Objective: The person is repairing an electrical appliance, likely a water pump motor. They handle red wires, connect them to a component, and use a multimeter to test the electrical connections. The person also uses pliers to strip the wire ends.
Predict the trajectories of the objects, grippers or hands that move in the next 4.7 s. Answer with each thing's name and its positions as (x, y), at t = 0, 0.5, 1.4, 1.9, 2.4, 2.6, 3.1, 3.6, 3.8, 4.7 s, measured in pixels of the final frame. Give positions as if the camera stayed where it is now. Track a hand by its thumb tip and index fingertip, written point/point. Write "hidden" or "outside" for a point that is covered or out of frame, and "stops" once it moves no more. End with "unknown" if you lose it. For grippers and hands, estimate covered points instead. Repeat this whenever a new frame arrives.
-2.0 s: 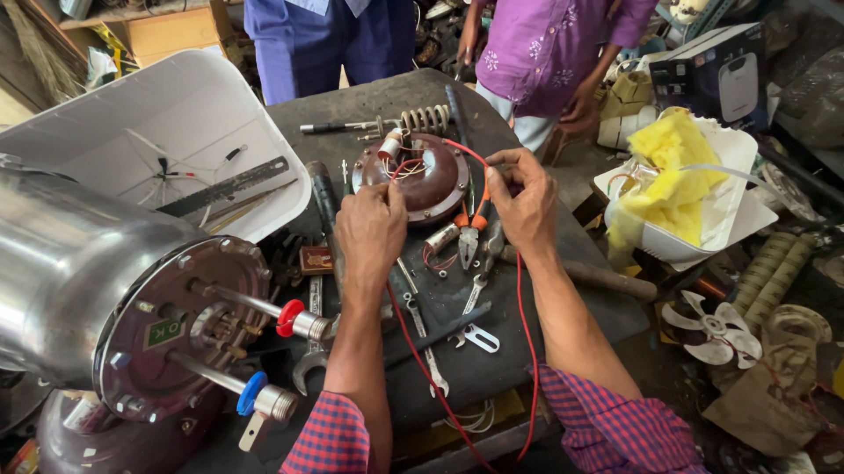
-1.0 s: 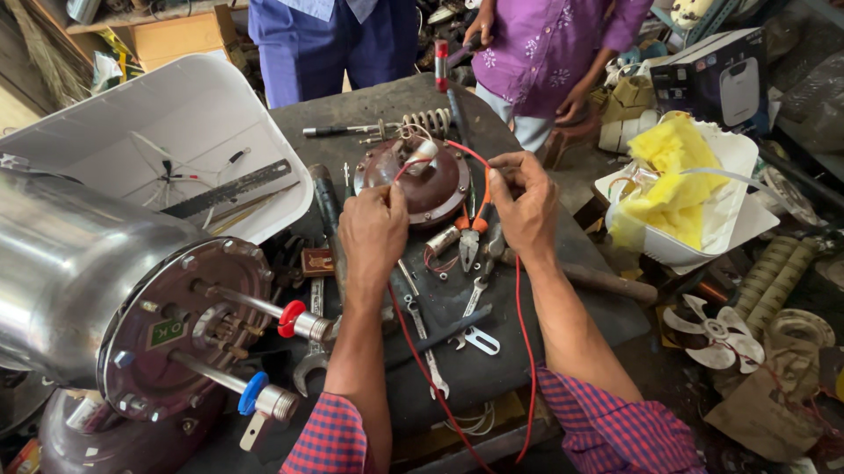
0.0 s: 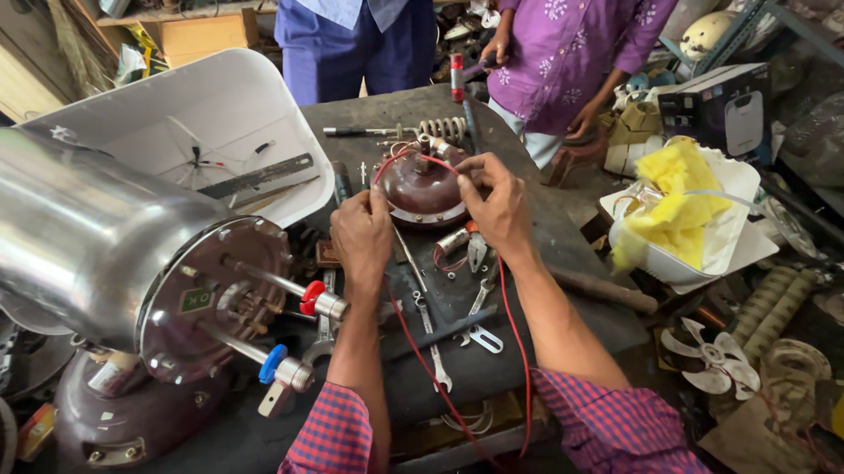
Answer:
right hand: (461, 179)/(462, 170) (446, 181)/(448, 171) (445, 182)/(446, 174) (445, 181)/(447, 173) (451, 178)/(452, 171) (445, 181)/(445, 174) stops

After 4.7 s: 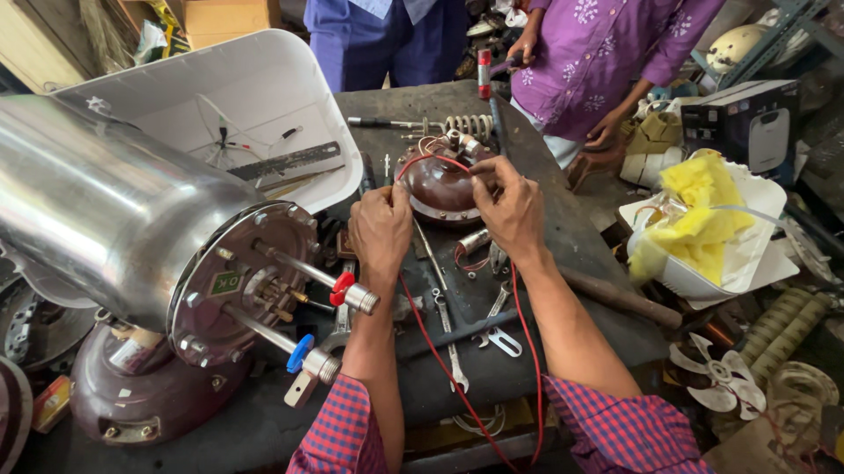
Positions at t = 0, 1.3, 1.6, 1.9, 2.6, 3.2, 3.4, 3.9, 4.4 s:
red test lead wires: (517, 300) (517, 301) (518, 300) (517, 301) (512, 312) (487, 297) (479, 291) (482, 290) (462, 289)
left hand: (399, 182)/(399, 194) (399, 180)/(399, 195) (399, 182)/(399, 196) (399, 180)/(399, 196) (438, 191)/(466, 207) (485, 211)/(502, 221) (491, 215)/(509, 224) (484, 201)/(506, 203) (462, 213)/(486, 213)
right hand: (474, 178)/(476, 171) (475, 177)/(477, 169) (476, 178)/(477, 170) (476, 178)/(478, 170) (509, 203)/(500, 192) (488, 225)/(512, 219) (504, 242)/(526, 226) (818, 373)/(824, 353) (716, 329)/(713, 318)

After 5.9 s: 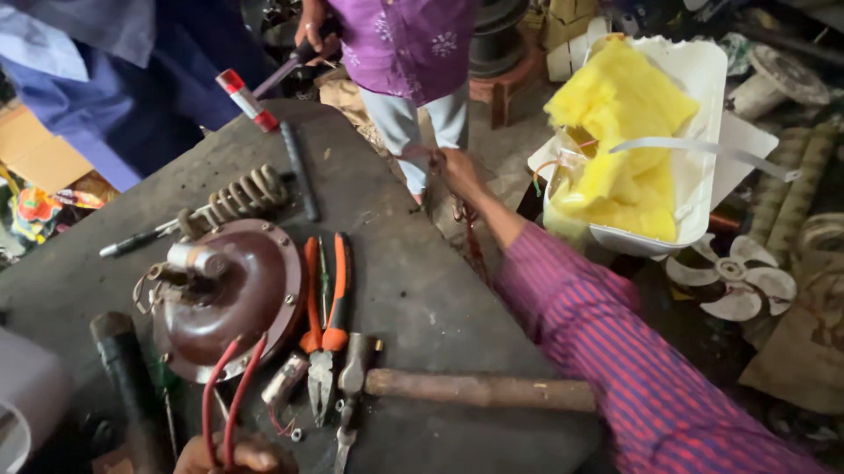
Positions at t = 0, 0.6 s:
right hand: (439, 157)/(433, 158) (615, 342)/(611, 311)

